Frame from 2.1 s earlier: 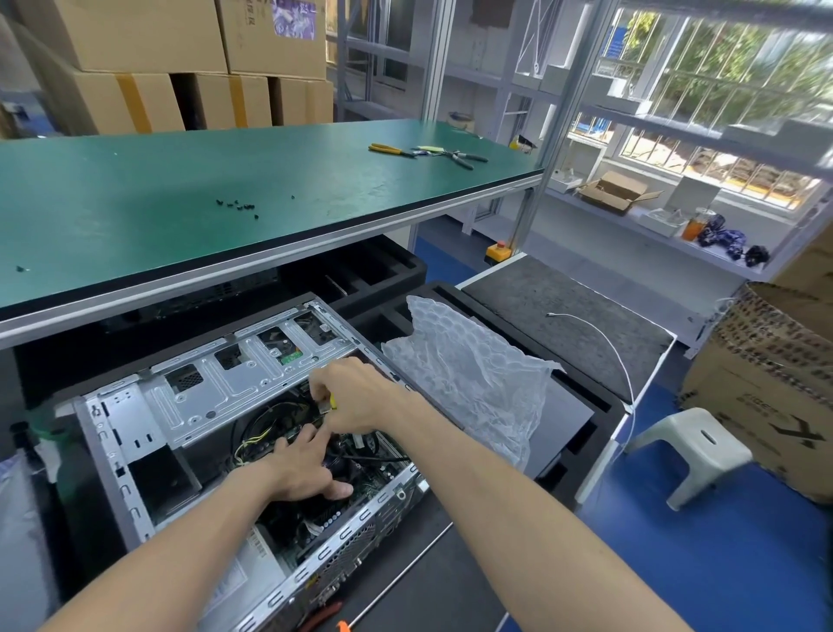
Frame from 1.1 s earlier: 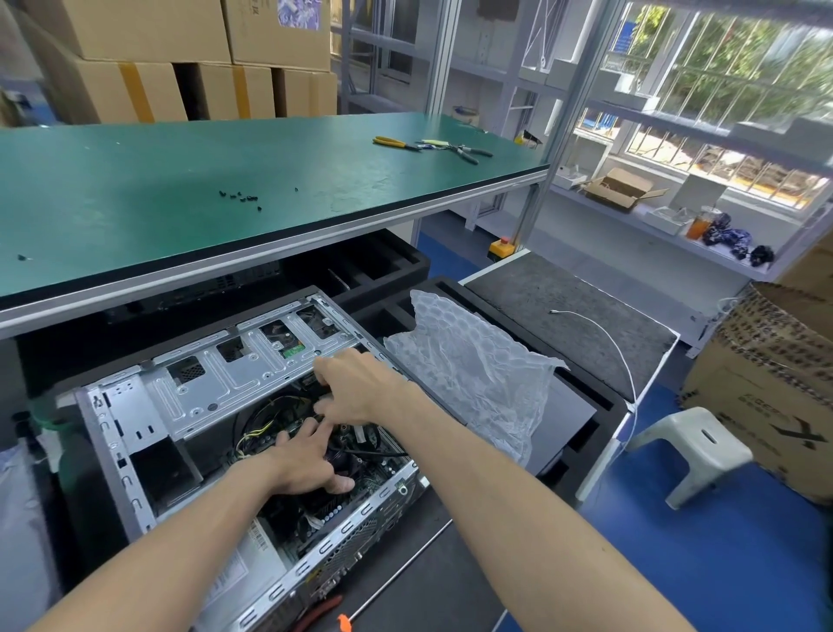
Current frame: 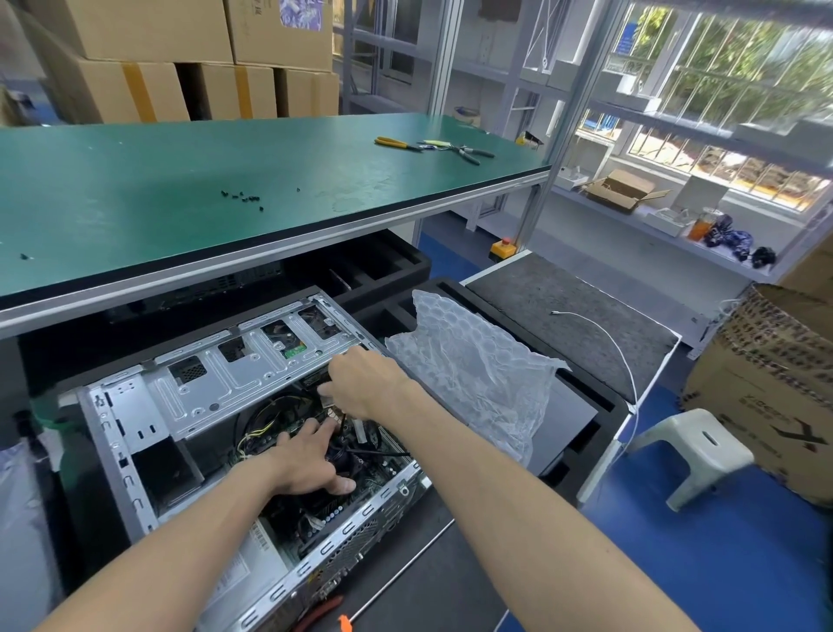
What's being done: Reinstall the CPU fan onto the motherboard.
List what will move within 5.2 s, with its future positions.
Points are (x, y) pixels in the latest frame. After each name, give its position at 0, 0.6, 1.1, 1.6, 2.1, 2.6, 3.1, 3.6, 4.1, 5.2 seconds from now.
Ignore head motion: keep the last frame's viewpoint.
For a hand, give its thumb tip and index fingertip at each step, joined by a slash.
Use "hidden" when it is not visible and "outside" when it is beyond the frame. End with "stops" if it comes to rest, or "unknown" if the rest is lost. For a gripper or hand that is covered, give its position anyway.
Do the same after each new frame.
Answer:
yellow and black screwdriver: (333, 404) (335, 406) (335, 404) (332, 406) (334, 397) (330, 403) (333, 407) (345, 409) (361, 415) (351, 421)
left hand: (353, 480)/(333, 414) (354, 479)/(332, 416) (353, 478)/(334, 414) (354, 476)/(331, 410) (353, 479)/(334, 410) (354, 481)/(335, 412) (353, 479)/(337, 412) (353, 481)/(344, 426) (358, 456)/(353, 440) (351, 436)/(355, 431)
right hand: (325, 381)/(348, 378) (330, 384)/(354, 384) (335, 383)/(351, 386) (330, 390)/(339, 379) (332, 404)/(335, 388) (336, 406)/(330, 400) (348, 397)/(341, 411) (361, 393)/(356, 386) (380, 399)/(376, 398) (348, 407)/(365, 404)

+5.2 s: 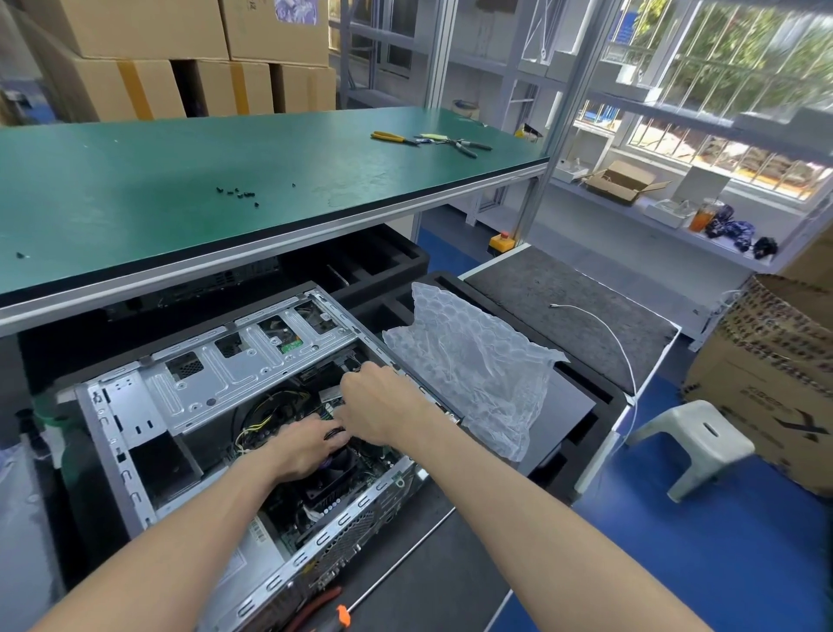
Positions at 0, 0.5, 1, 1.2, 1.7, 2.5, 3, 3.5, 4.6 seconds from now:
right hand: (343, 400)/(360, 397) (350, 412)/(366, 402) (333, 421)/(344, 400) (342, 394)/(362, 396) (334, 413)/(352, 394) (350, 404)/(371, 404) (340, 402)/(367, 400) (369, 408)/(379, 405) (333, 421)/(354, 416)

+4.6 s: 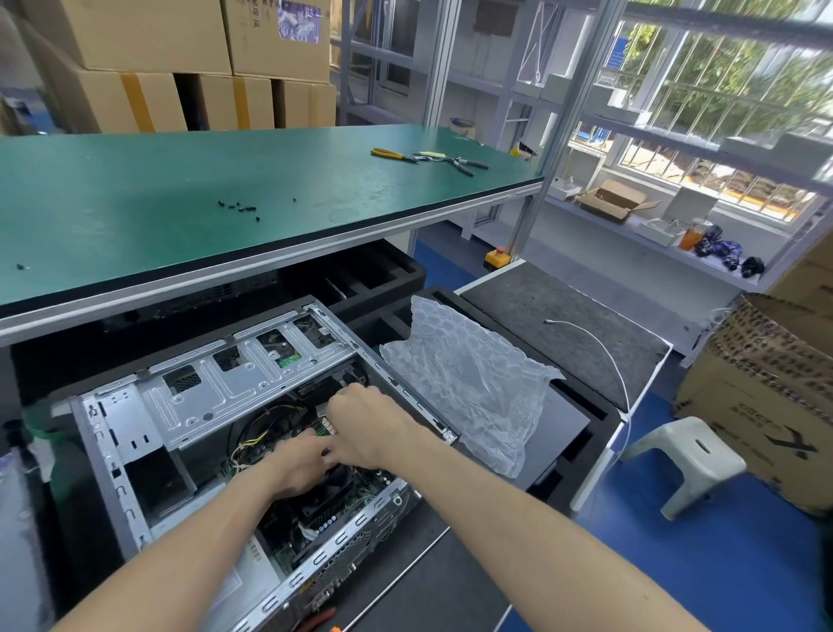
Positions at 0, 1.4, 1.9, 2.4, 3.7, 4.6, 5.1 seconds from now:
yellow and black screwdriver: (336, 434) (347, 429) (336, 434) (334, 431) (351, 435) (348, 417) (353, 415)
left hand: (335, 451)/(342, 447) (341, 445)/(348, 445) (339, 446)/(345, 444) (330, 448)/(337, 450) (349, 461)/(338, 428) (345, 500)/(329, 446) (336, 470)/(337, 429)
right hand: (331, 436)/(352, 431) (333, 430)/(347, 405) (342, 442)/(328, 433) (343, 433)/(320, 415) (370, 427)/(338, 430) (361, 413)/(363, 411) (356, 416)/(346, 410)

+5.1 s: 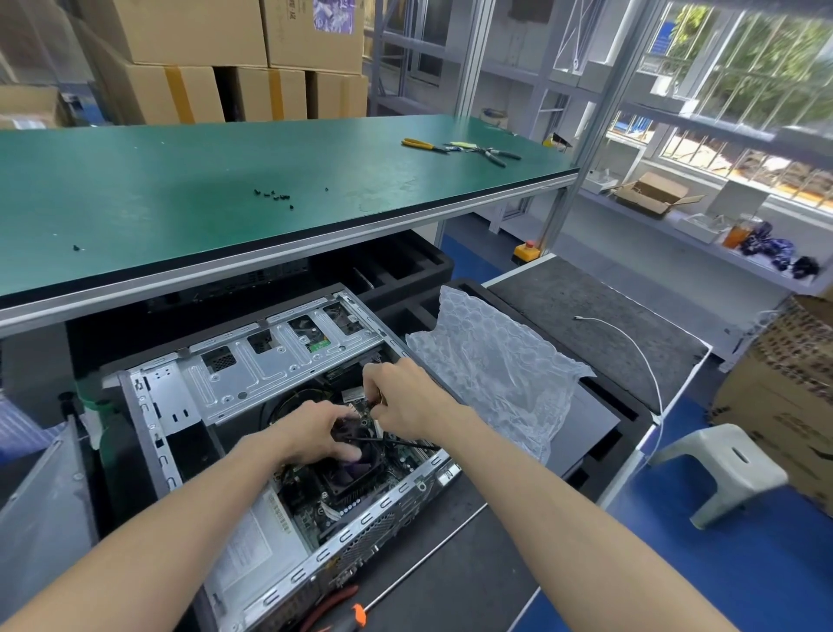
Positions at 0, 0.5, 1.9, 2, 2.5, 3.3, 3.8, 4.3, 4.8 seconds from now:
yellow and black screwdriver: (380, 401) (379, 403) (351, 456) (351, 455) (349, 453) (352, 449) (356, 441) (358, 430) (356, 432)
CPU fan with finned heatsink: (348, 468) (348, 468) (342, 465) (342, 464) (342, 463) (343, 458) (342, 456) (332, 442) (323, 433)
left hand: (362, 454)/(363, 415) (338, 436)/(331, 414) (293, 488)/(280, 459) (296, 492)/(286, 454) (295, 491)/(292, 447) (294, 483)/(284, 454) (351, 495)/(328, 431) (343, 455)/(325, 434) (340, 391)/(345, 411)
right hand: (383, 402)/(373, 395) (375, 412)/(372, 400) (368, 464)/(353, 439) (367, 464)/(350, 436) (365, 463)/(335, 430) (369, 461)/(354, 441) (360, 453)/(343, 422) (358, 436)/(347, 415) (323, 456)/(337, 390)

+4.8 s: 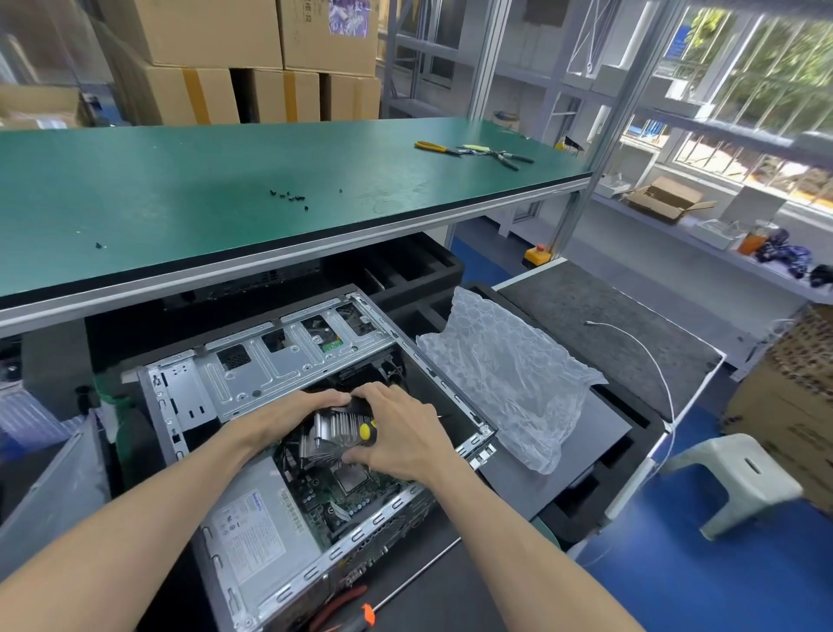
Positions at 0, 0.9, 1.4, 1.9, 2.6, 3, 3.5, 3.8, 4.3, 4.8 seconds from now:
yellow and black screwdriver: (368, 433) (401, 394) (390, 400) (386, 400) (394, 387) (393, 387) (396, 385) (401, 383) stops
CPU fan with finned heatsink: (336, 433) (350, 375) (330, 317) stops
power cable bundle with black connector: (397, 371) (397, 371) (397, 371) (397, 371) (384, 375) (393, 369) (394, 375) (395, 374) (407, 363) (414, 360)
left hand: (353, 391)/(357, 411) (352, 381)/(344, 345) (329, 307)/(315, 326) (331, 298)/(299, 332) (369, 365)/(373, 393) (383, 352)/(370, 373) (383, 367)/(379, 378) (371, 377)/(389, 371) (392, 352)/(382, 366) (394, 355)/(384, 370)
right hand: (335, 455)/(350, 390) (363, 381)/(393, 346) (360, 387)/(384, 354) (363, 396)/(376, 377) (391, 396)/(390, 395) (391, 397)/(388, 395) (393, 395)/(393, 395) (398, 392)/(398, 394) (396, 390)/(391, 384) (399, 393)/(395, 384)

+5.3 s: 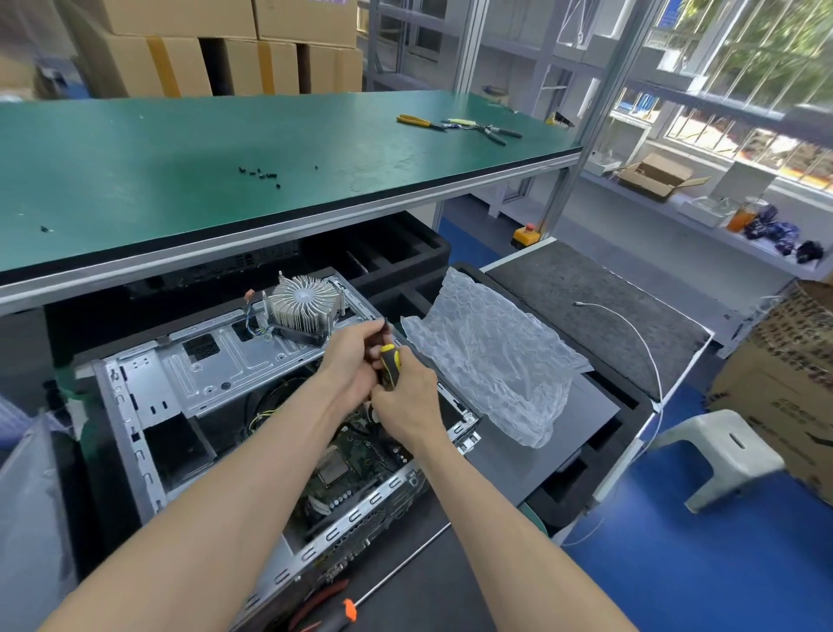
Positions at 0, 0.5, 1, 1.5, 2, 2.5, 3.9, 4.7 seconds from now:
left hand: (383, 324)/(391, 330) (348, 379)/(370, 379) (346, 399)/(356, 390) (353, 391)/(355, 385) (349, 392)/(355, 382) (349, 395)/(355, 378) (350, 395)/(354, 386) (373, 393)/(371, 397)
right hand: (379, 387)/(376, 366) (385, 357)/(382, 374) stops

